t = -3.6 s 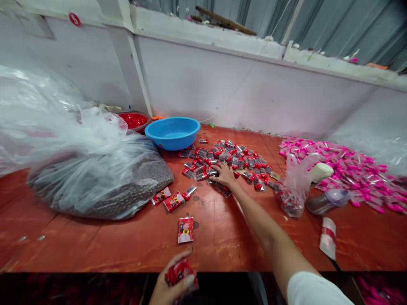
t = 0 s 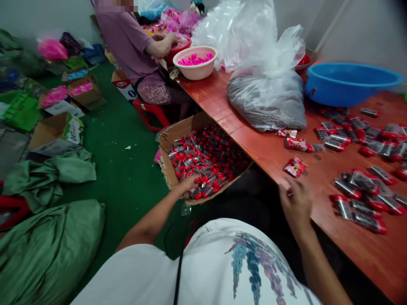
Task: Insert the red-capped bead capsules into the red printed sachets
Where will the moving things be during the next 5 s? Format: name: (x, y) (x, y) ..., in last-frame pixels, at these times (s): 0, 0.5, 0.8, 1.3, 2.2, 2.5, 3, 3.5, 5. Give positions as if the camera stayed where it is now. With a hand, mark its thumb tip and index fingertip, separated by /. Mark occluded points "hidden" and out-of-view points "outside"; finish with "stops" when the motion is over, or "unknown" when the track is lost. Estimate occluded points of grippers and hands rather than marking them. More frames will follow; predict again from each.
bunch of red printed sachets: (191, 192) (197, 175) (213, 173) (256, 185) (321, 181) (330, 181) (343, 188) (354, 189) (349, 190)
red-capped bead capsule: (284, 198) (241, 179) (221, 169) (278, 178) (370, 215) (368, 214) (390, 219) outside (398, 225)
right hand: (283, 188)/(286, 178) (216, 180)/(211, 168) (220, 181)/(216, 162) (265, 192)/(277, 168) (361, 216)/(361, 199) (359, 211)/(362, 203) (371, 215)/(372, 210) (370, 216)/(371, 208) (363, 218)/(365, 212)

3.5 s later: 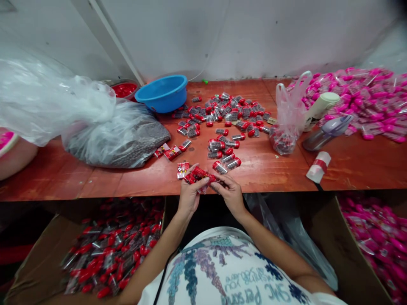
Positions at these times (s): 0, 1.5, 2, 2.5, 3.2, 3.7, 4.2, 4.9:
bunch of red printed sachets: (197, 176) (201, 175) (202, 173) (202, 173) (212, 180) (210, 181) (202, 185) (195, 185)
red-capped bead capsule: (217, 180) (221, 178) (222, 179) (219, 177) (222, 178) (274, 165) stops
red-capped bead capsule: (220, 168) (220, 168) (220, 168) (220, 168) (220, 168) (220, 168) (220, 168) (215, 181)
left hand: (208, 179)/(199, 166) (213, 177)/(204, 166) (214, 177)/(206, 172) (215, 177)/(205, 167) (222, 181)/(215, 171) (214, 178)/(208, 169) (207, 180)/(203, 176) (198, 175)/(196, 175)
right hand: (213, 184)/(213, 176) (217, 184)/(218, 177) (218, 184)/(219, 177) (219, 185)/(220, 174) (225, 185)/(224, 173) (232, 178)/(233, 172) (216, 175)/(211, 169) (216, 184)/(214, 174)

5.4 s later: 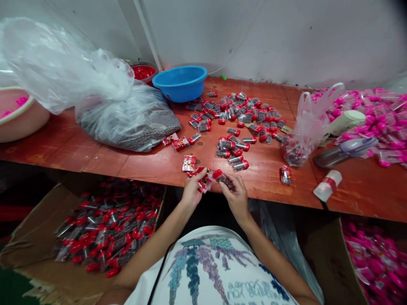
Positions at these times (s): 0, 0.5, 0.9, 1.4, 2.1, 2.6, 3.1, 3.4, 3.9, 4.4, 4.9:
bunch of red printed sachets: (201, 180) (203, 173) (205, 174) (204, 173) (205, 177) (213, 180) (215, 181) (211, 182) (202, 179) (201, 179) (202, 174)
red-capped bead capsule: (223, 180) (222, 181) (223, 182) (222, 182) (223, 181) (225, 179) (276, 170) stops
red-capped bead capsule: (240, 166) (240, 166) (240, 166) (240, 166) (240, 166) (240, 166) (240, 166) (240, 166) (237, 170) (221, 183) (224, 183)
left hand: (207, 170)/(204, 169) (214, 175)/(207, 170) (218, 178)/(210, 169) (218, 178)/(211, 173) (218, 178)/(212, 171) (223, 183)/(218, 174) (223, 181)/(216, 169) (218, 179)/(212, 169) (207, 170)/(203, 168) (207, 169)/(203, 167) (213, 174)/(203, 164)
right hand: (223, 184)/(223, 174) (220, 186)/(220, 177) (222, 186)/(222, 175) (221, 188)/(221, 176) (223, 187)/(223, 175) (226, 185)/(226, 177) (233, 183)/(233, 174) (225, 179)/(221, 172) (234, 176)/(233, 171) (223, 191)/(219, 179) (223, 188)/(223, 176)

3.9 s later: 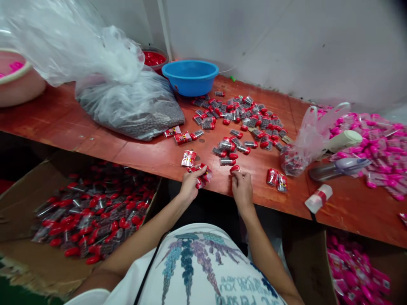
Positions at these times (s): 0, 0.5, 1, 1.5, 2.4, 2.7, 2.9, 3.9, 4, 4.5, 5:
bunch of red printed sachets: (201, 175) (200, 175) (202, 171) (205, 170) (211, 178) (213, 177) (209, 176) (202, 179) (201, 179) (201, 179) (201, 175)
red-capped bead capsule: (236, 171) (220, 183) (223, 183) (223, 181) (242, 174) (264, 175) stops
red-capped bead capsule: (228, 162) (228, 162) (228, 162) (228, 162) (228, 162) (228, 162) (228, 162) (229, 177) (228, 178) (220, 180) (221, 183)
left hand: (207, 167)/(203, 165) (208, 167)/(203, 164) (214, 172)/(204, 161) (218, 178)/(208, 160) (219, 177)/(217, 168) (220, 177)/(216, 166) (217, 176)/(212, 166) (205, 170)/(204, 170) (205, 170)/(203, 170) (206, 169)/(204, 169) (214, 176)/(209, 172)
right hand: (233, 177)/(232, 172) (222, 190)/(220, 178) (222, 187)/(223, 176) (221, 187)/(223, 175) (246, 180)/(248, 172) (233, 181)/(235, 172) (220, 180)/(215, 170) (229, 184)/(231, 172) (229, 184)/(229, 173) (219, 188)/(222, 178) (220, 190)/(221, 177)

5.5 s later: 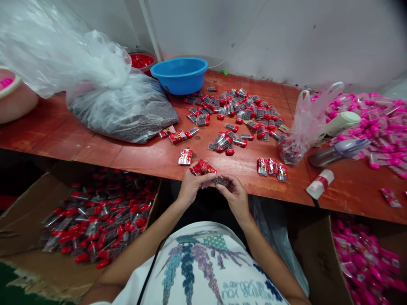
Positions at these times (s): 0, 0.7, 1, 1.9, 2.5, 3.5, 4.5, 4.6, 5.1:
bunch of red printed sachets: (201, 171) (205, 168) (208, 168) (206, 168) (205, 167) (214, 179) (191, 169) (191, 170) (191, 174)
red-capped bead capsule: (220, 180) (226, 179) (227, 180) (222, 180) (225, 180) (223, 179) (252, 164) stops
red-capped bead capsule: hidden hidden hidden hidden hidden hidden (223, 142) (224, 143) (215, 170)
left hand: (215, 174)/(209, 168) (217, 174)/(212, 165) (219, 176)/(212, 166) (219, 173)/(210, 167) (217, 174)/(212, 166) (225, 178)/(221, 176) (199, 163)/(194, 161) (197, 162)/(192, 161) (195, 162)/(193, 163)
right hand: (219, 186)/(222, 176) (223, 184)/(226, 178) (224, 185)/(229, 179) (220, 185)/(224, 179) (221, 184)/(225, 179) (221, 187)/(225, 181) (221, 150)/(222, 144) (222, 143)/(226, 138) (213, 175)/(214, 164)

